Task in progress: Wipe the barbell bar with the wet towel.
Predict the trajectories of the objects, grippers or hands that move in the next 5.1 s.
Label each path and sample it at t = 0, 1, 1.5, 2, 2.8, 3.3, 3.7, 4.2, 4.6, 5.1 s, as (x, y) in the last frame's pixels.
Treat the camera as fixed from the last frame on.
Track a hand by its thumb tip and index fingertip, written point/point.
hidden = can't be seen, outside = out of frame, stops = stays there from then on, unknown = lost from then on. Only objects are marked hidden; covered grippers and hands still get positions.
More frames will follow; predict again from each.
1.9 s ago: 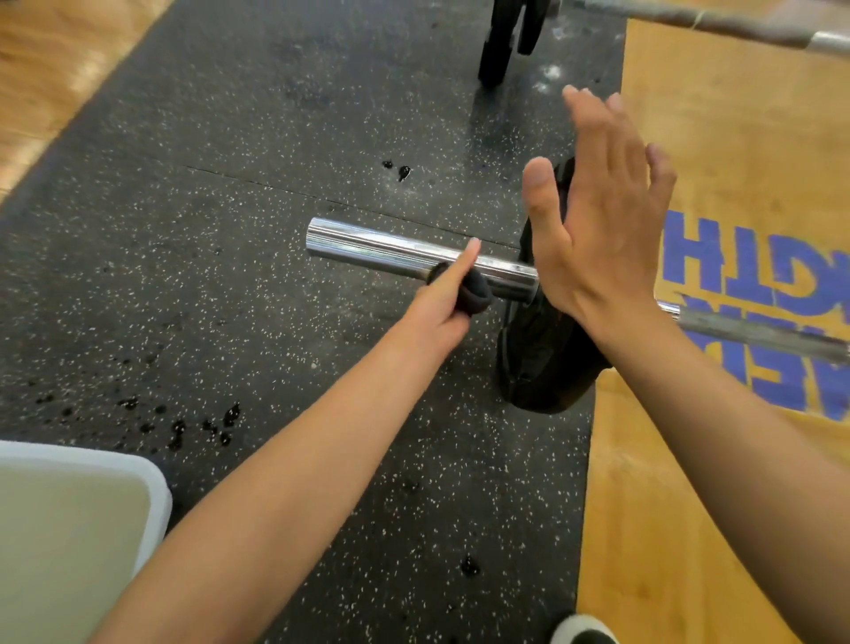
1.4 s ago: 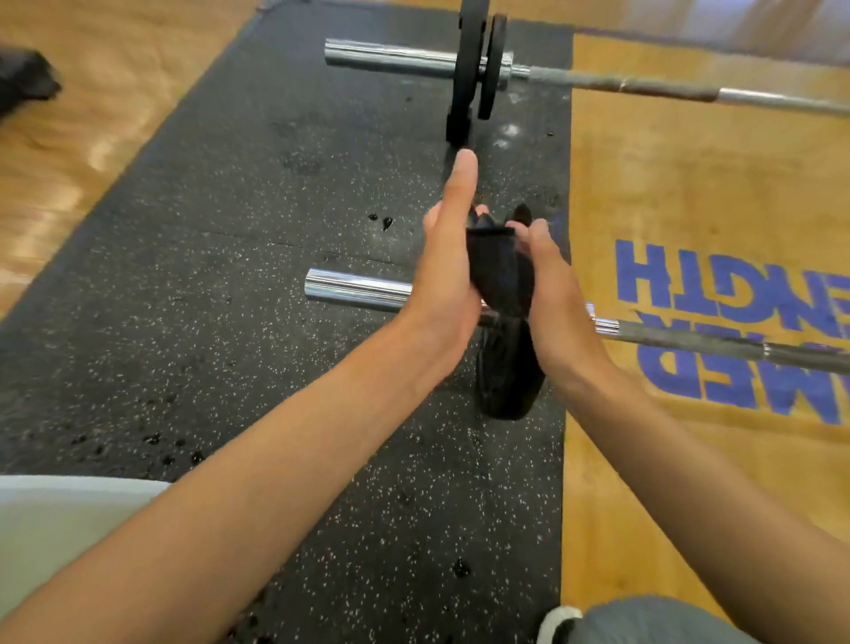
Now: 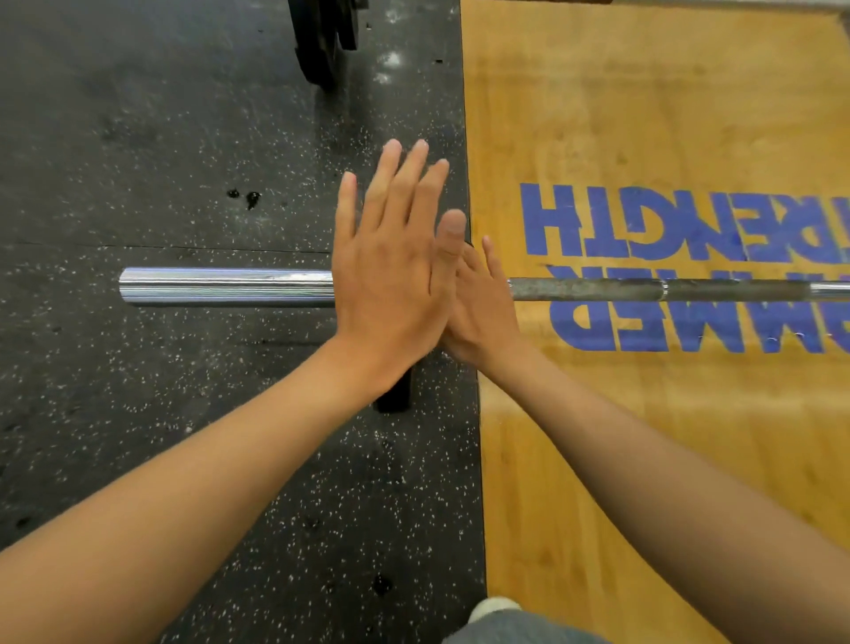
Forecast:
left hand: (448, 199)/(436, 155) (416, 94)/(400, 78) (415, 74)/(399, 95) (411, 84)/(374, 65) (422, 80)/(383, 81) (427, 82)/(382, 81) (427, 67)/(387, 78) (408, 68)/(376, 83) (400, 69)/(372, 77) (397, 56)/(377, 76)
right hand: (424, 287)/(428, 249) (430, 238)/(440, 232) (431, 244)/(455, 221) (445, 192)/(467, 193) (435, 250)/(451, 254) (436, 194)/(446, 235) (437, 246)/(451, 239) (436, 205)/(444, 233) (434, 209)/(434, 238) (437, 215)/(434, 224)

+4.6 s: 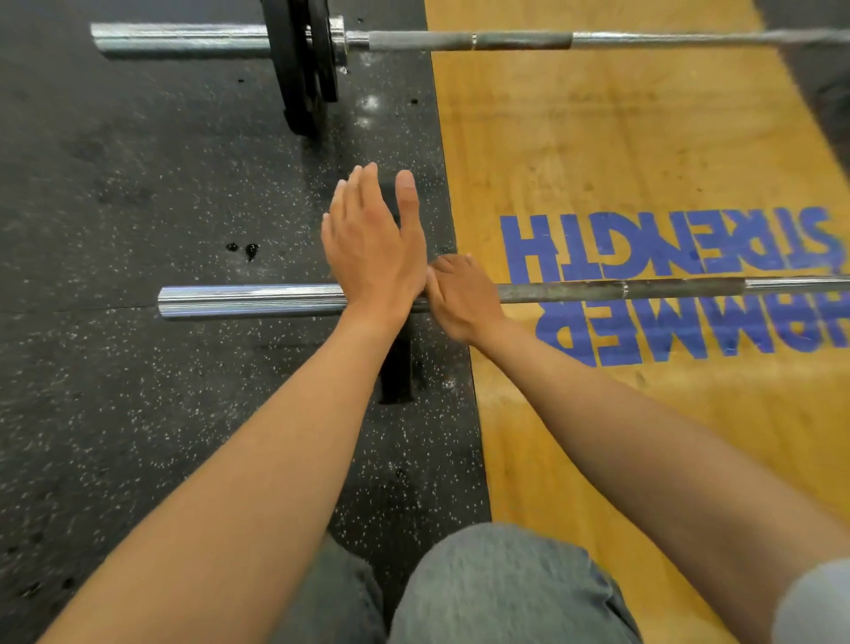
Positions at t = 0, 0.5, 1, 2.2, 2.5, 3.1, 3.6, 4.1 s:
small black towel: hidden hidden (490, 292) (489, 287) (477, 286) (498, 267) (529, 271) (512, 274)
barbell with black weight plate: (523, 292) (523, 292) (560, 290) (560, 281) (541, 268) (518, 259) (527, 268) (536, 273)
left hand: (401, 177)/(371, 168) (398, 167)/(376, 166) (453, 178)/(427, 160) (451, 216)/(451, 229) (449, 197)/(449, 213) (449, 179)/(450, 202) (458, 188)/(454, 207) (469, 198)/(458, 208)
right hand: (431, 269)/(430, 287) (433, 273)/(429, 274) (496, 267)/(499, 292) (497, 272)/(508, 280) (468, 246)/(487, 265) (474, 250)/(483, 280) (485, 255)/(511, 288) (495, 296)/(499, 293)

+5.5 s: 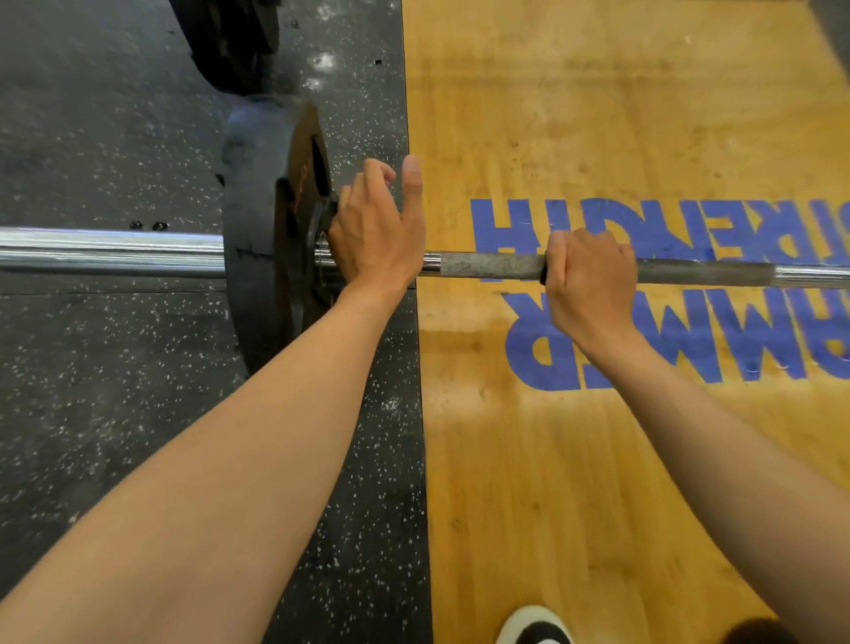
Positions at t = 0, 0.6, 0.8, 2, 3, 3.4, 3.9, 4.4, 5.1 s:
small black towel: (547, 271) (514, 287) (426, 289) hidden (495, 352) (507, 347) (527, 339) (539, 312) (543, 314)
barbell with black weight plate: (505, 266) (492, 273) (527, 279) (489, 303) (502, 353) (488, 346) (484, 332) (493, 302) (532, 306)
left hand: (406, 161)/(396, 191) (415, 174)/(394, 199) (412, 180)/(392, 201) (419, 220)/(395, 235) (418, 297)/(394, 273) (422, 294)/(395, 269) (421, 272)/(395, 253) (429, 225)/(396, 218) (534, 239)/(511, 238)
right hand: (578, 241)/(572, 271) (540, 236)/(534, 272) (444, 251)/(441, 280) (526, 263)/(530, 304) (414, 289)/(481, 372) (430, 287)/(494, 369) (460, 263)/(511, 331) (541, 258)/(546, 259) (566, 288)/(560, 300)

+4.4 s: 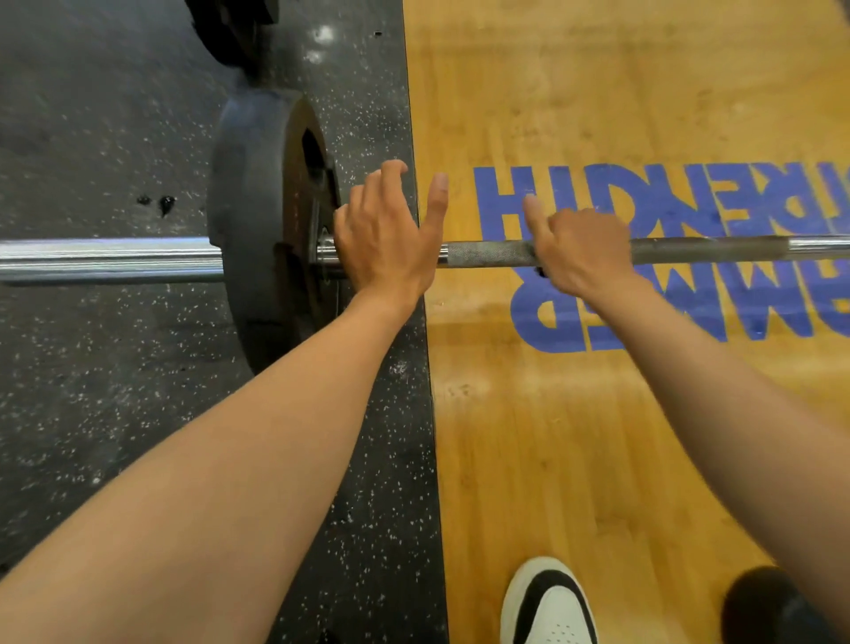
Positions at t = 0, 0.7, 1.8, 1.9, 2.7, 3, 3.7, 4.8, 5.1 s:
small black towel: (545, 268) (548, 269) (633, 250) (628, 258) (588, 314) (676, 299) (553, 283) (661, 270) (553, 269)
barbell with black weight plate: (499, 254) (538, 259) (565, 252) (541, 256) (532, 305) (575, 299) (525, 267) (567, 253) (518, 254)
left hand: (435, 174)/(401, 173) (539, 188)/(515, 192) (556, 193)/(511, 198) (554, 198)/(508, 204) (556, 249)/(524, 220) (559, 244)/(525, 220) (512, 189)/(490, 188) (521, 181)/(485, 188) (509, 185)/(471, 184)
right hand: (546, 212)/(551, 215) (571, 240)/(565, 254) (669, 214)/(649, 245) (576, 231)/(569, 265) (505, 244)/(549, 317) (573, 243)/(640, 309) (491, 227)/(495, 270) (578, 228)/(613, 293) (499, 219)/(531, 271)

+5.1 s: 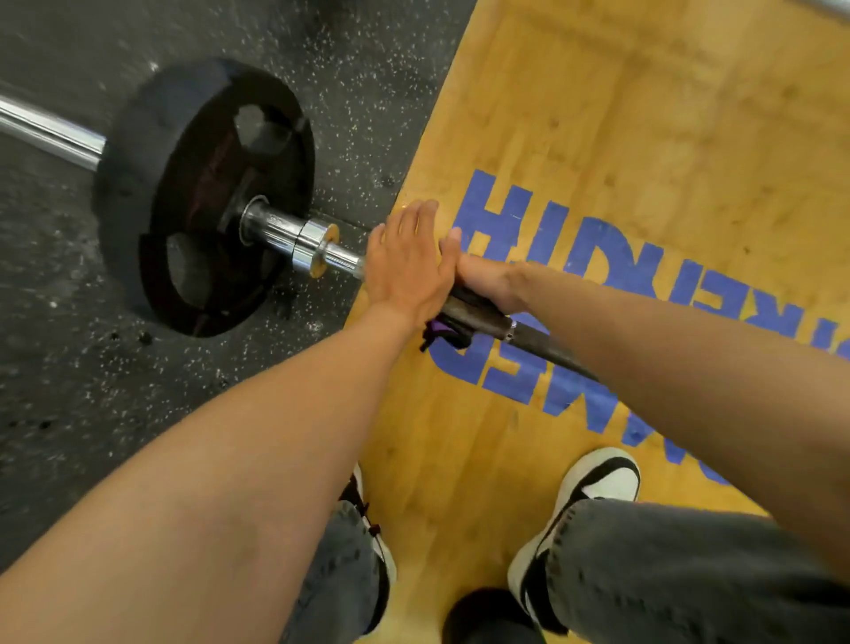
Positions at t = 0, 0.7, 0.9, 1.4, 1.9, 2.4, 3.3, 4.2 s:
small black towel: (454, 321) (460, 331) (533, 354) (496, 328) (493, 276) (511, 256) hidden (575, 274)
barbell with black weight plate: (432, 295) (431, 303) (460, 315) (438, 288) (448, 233) (462, 219) (472, 223) (510, 244)
left hand: (448, 232)/(426, 208) (453, 238)/(435, 222) (457, 244)/(436, 231) (476, 237)/(460, 218) (497, 176)/(476, 156) (517, 156)/(490, 138) (518, 146)/(490, 139) (524, 170)/(498, 142)
right hand: (433, 255)/(435, 315) (443, 258)/(425, 299) (500, 287)/(504, 350) (480, 245)/(466, 282) (457, 220)/(474, 270) (477, 209)/(494, 253) (517, 193)/(505, 239) (523, 271)/(576, 273)

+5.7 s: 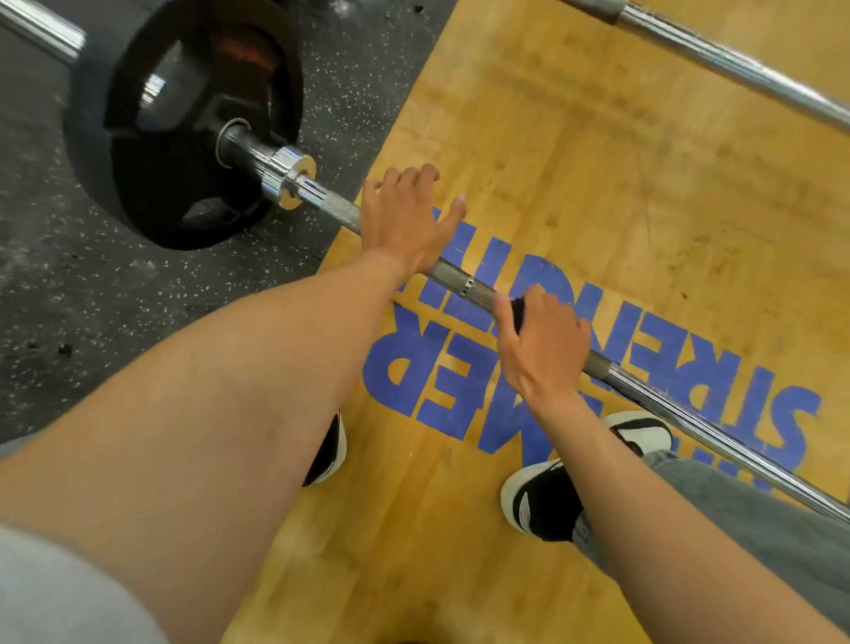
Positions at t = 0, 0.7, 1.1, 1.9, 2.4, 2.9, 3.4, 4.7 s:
small black towel: (521, 315) (505, 338) (562, 356) hidden hidden (544, 243) (540, 219) (578, 227)
barbell with black weight plate: (441, 271) (442, 274) (475, 303) (489, 280) (485, 250) (502, 229) (511, 215) (517, 198)
left hand: (457, 196)/(430, 183) (455, 197)/(433, 188) (494, 225)/(482, 215) (507, 202)/(493, 193) (518, 177)/(506, 173) (536, 145)/(523, 144) (551, 124)/(536, 127) (579, 109)/(545, 117)
right hand: (498, 293)/(520, 325) (516, 273)/(518, 327) (583, 331)/(566, 372) (538, 273)/(527, 301) (528, 238)/(521, 268) (544, 217)/(540, 248) (538, 207)/(541, 219) (555, 189)/(553, 214)

